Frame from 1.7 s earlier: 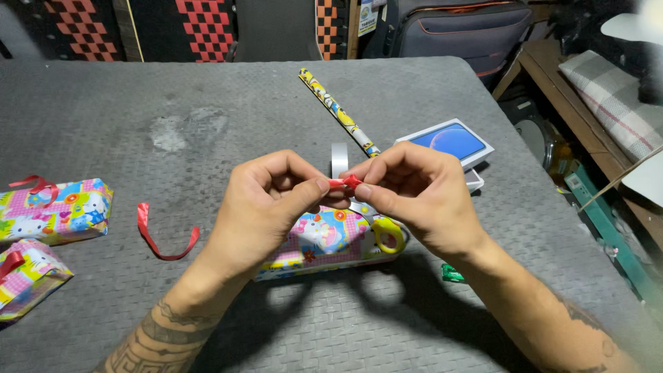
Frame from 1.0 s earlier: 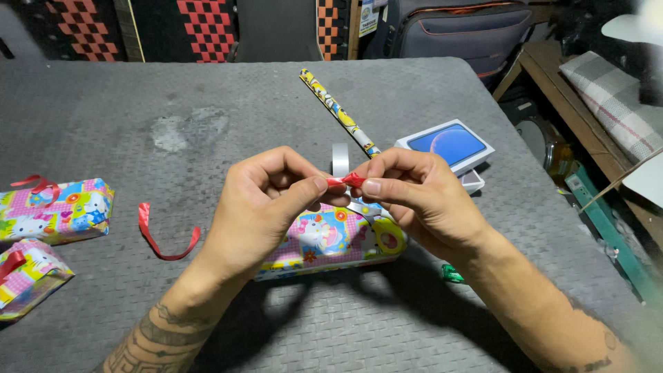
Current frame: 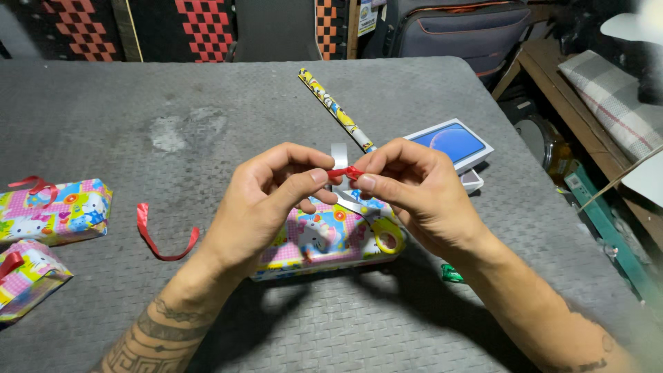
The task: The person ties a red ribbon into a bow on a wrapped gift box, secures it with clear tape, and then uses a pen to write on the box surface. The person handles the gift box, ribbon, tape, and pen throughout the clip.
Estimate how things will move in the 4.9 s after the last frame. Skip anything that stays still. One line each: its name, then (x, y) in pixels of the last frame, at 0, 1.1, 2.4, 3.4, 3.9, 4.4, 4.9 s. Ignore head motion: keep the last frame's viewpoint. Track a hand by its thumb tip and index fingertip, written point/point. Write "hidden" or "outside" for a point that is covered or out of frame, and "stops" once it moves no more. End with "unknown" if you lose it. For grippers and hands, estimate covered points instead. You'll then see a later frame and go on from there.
short knotted red ribbon: (348, 172) (336, 180) (346, 179) (331, 212) (317, 222) stops
yellow and white handled scissors: (380, 227) (380, 227) (380, 227) (380, 227) (380, 227) (365, 216) (400, 223)
left hand: (319, 175)/(330, 168) (331, 185)/(323, 163) (338, 189)/(347, 188) (313, 212)/(315, 211) (301, 219)/(295, 218) (286, 228)/(280, 182) (280, 284)/(283, 191)
right hand: (367, 182)/(371, 177) (358, 189)/(350, 176) (353, 186)/(351, 181) (339, 211)/(342, 220) (360, 222)/(367, 208) (376, 267)/(371, 203) (415, 263)/(404, 203)

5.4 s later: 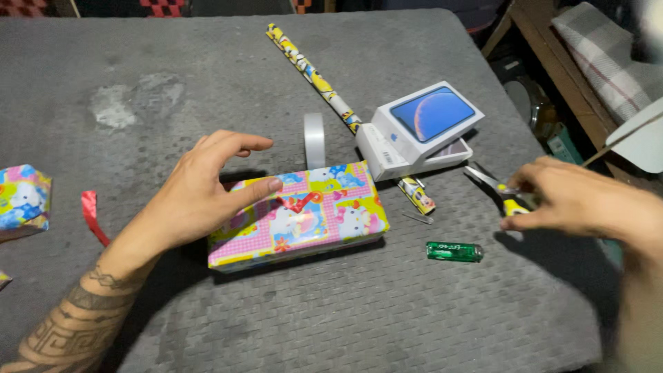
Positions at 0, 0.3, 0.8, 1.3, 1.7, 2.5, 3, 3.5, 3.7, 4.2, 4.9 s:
yellow and white handled scissors: (502, 192) (493, 198) (510, 218) stops
piece of clear tape: hidden hidden hidden hidden (427, 133) (358, 181) (356, 174) (353, 189) (349, 192) (357, 197) (366, 194)
left hand: (276, 189)/(268, 147) (313, 158)/(306, 129) (383, 167)/(403, 142) (415, 161)/(431, 143) (415, 124)/(415, 126) (340, 198)/(345, 192) (327, 169)/(345, 178) (341, 181)/(336, 171) (338, 185)/(332, 170) (341, 189)/(339, 162) (358, 209)/(349, 162)
right hand: (504, 227)/(518, 185) (476, 224)/(497, 185) (436, 172)/(445, 139) (430, 173)/(436, 143) (438, 158)/(435, 136) (368, 175)/(369, 176) (368, 179)/(370, 169) (369, 214)/(353, 193) (364, 215)/(353, 198) (369, 212)/(359, 189) (381, 191)/(377, 172)

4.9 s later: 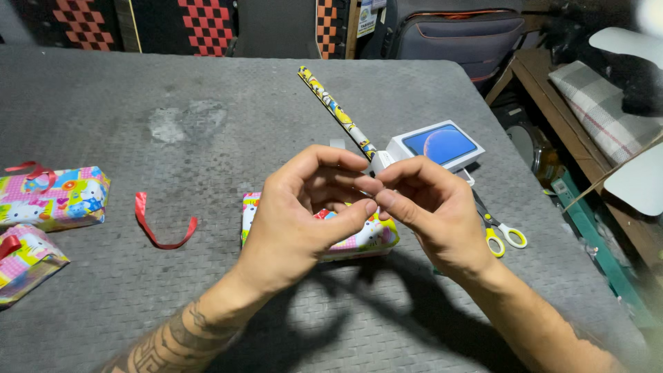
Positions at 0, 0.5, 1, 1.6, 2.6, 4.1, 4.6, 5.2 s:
piece of clear tape: (375, 197) (377, 193) (388, 188) (380, 194) (376, 198) (378, 207) (376, 203) (371, 226)
left hand: (368, 206)/(363, 167) (376, 204)/(360, 165) (383, 206)/(386, 184) (376, 193)/(374, 194) (370, 196)/(367, 206) (355, 199)/(371, 213) (355, 202)/(366, 214) (355, 220)/(364, 233)
right hand: (387, 197)/(385, 181) (390, 197)/(395, 187) (405, 193)/(405, 190) (395, 200)/(388, 193) (384, 215)/(385, 189) (386, 226)/(382, 204) (385, 232)/(398, 200) (383, 234)/(379, 225)

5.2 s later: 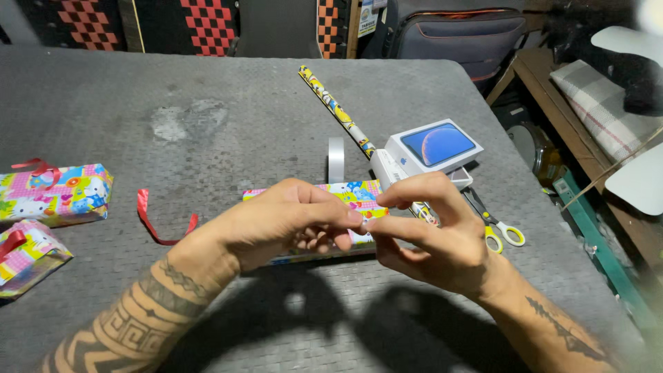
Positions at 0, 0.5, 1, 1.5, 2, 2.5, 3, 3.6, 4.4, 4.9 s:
short knotted red ribbon: hidden (316, 209) (316, 206) (335, 196) (358, 202) (373, 204) (370, 202) (368, 204) (368, 196) (362, 187)
piece of clear tape: (366, 223) (370, 188) (368, 194) (363, 189) (381, 162) (402, 157) (407, 159) (410, 160) (410, 159) (402, 164)
left hand: (350, 217)/(360, 230) (302, 206)/(300, 193) (315, 214)/(310, 203) (331, 202)/(332, 198) (349, 205)/(355, 194) (369, 212)/(371, 203) (377, 215)/(379, 197) (371, 217)/(373, 200) (352, 191)/(355, 194) (347, 184)/(350, 182)
right hand: (378, 231)/(373, 221) (381, 195)/(380, 184) (378, 204)/(372, 194) (374, 203)/(369, 184) (385, 195)/(387, 162) (386, 202)/(409, 151) (392, 201)/(416, 151) (394, 201)/(420, 156) (396, 193)/(417, 153) (395, 189)/(409, 157)

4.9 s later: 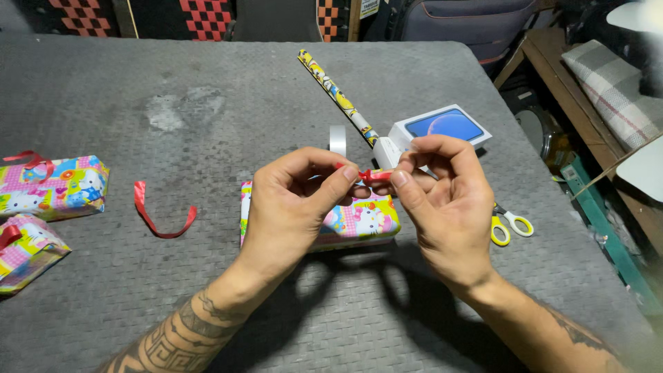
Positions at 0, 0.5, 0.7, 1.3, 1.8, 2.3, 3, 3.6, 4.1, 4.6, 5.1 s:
short knotted red ribbon: (366, 176) (366, 176) (366, 176) (367, 176) (370, 176) (360, 161) (368, 167) (367, 168) (369, 172) stops
piece of clear tape: (408, 151) (405, 157) (405, 160) (407, 158) (408, 150) (415, 123) (378, 143) (385, 138) (392, 133) (395, 134) (400, 130)
left hand: (350, 173)/(353, 170) (349, 172)/(351, 172) (348, 171)/(351, 170) (347, 171)/(350, 172) (361, 184)/(361, 164) (350, 166)/(357, 165) (355, 171)/(366, 165) (360, 175)/(363, 169) (363, 179)/(367, 174) (369, 182)/(373, 175) (363, 178)/(366, 173)
right hand: (400, 177)/(415, 143) (400, 176)/(413, 152) (400, 176)/(413, 154) (401, 177)/(413, 156) (401, 174)/(414, 141) (405, 169)/(425, 128) (404, 160)/(382, 146) (395, 163)/(392, 138) (391, 172)/(400, 137) (388, 175)/(404, 140) (396, 173)/(410, 132)

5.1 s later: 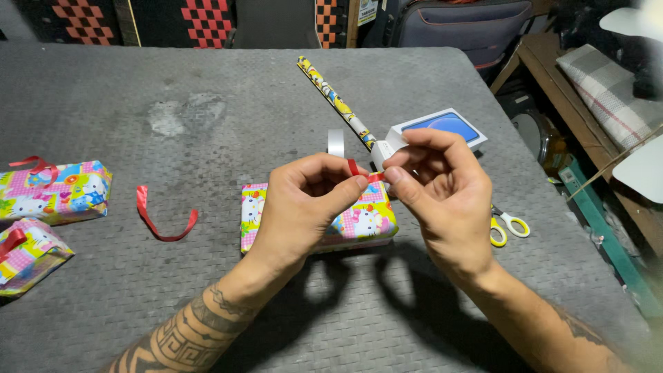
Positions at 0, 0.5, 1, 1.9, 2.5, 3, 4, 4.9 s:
short knotted red ribbon: (366, 177) (370, 174) (372, 175) (376, 173) (370, 174) (373, 169) stops
piece of clear tape: (398, 135) (392, 145) (392, 151) (393, 156) (404, 161) (394, 173) stops
left hand: (362, 181)/(365, 177) (369, 188)/(373, 182) (372, 190)/(373, 179) (372, 186)/(379, 178) (366, 181)/(370, 172) (370, 182)/(374, 167) stops
right hand: (394, 176)/(407, 136) (390, 180)/(401, 147) (389, 182)/(401, 151) (396, 182)/(403, 153) (425, 171)/(416, 156) (411, 177)/(406, 172) stops

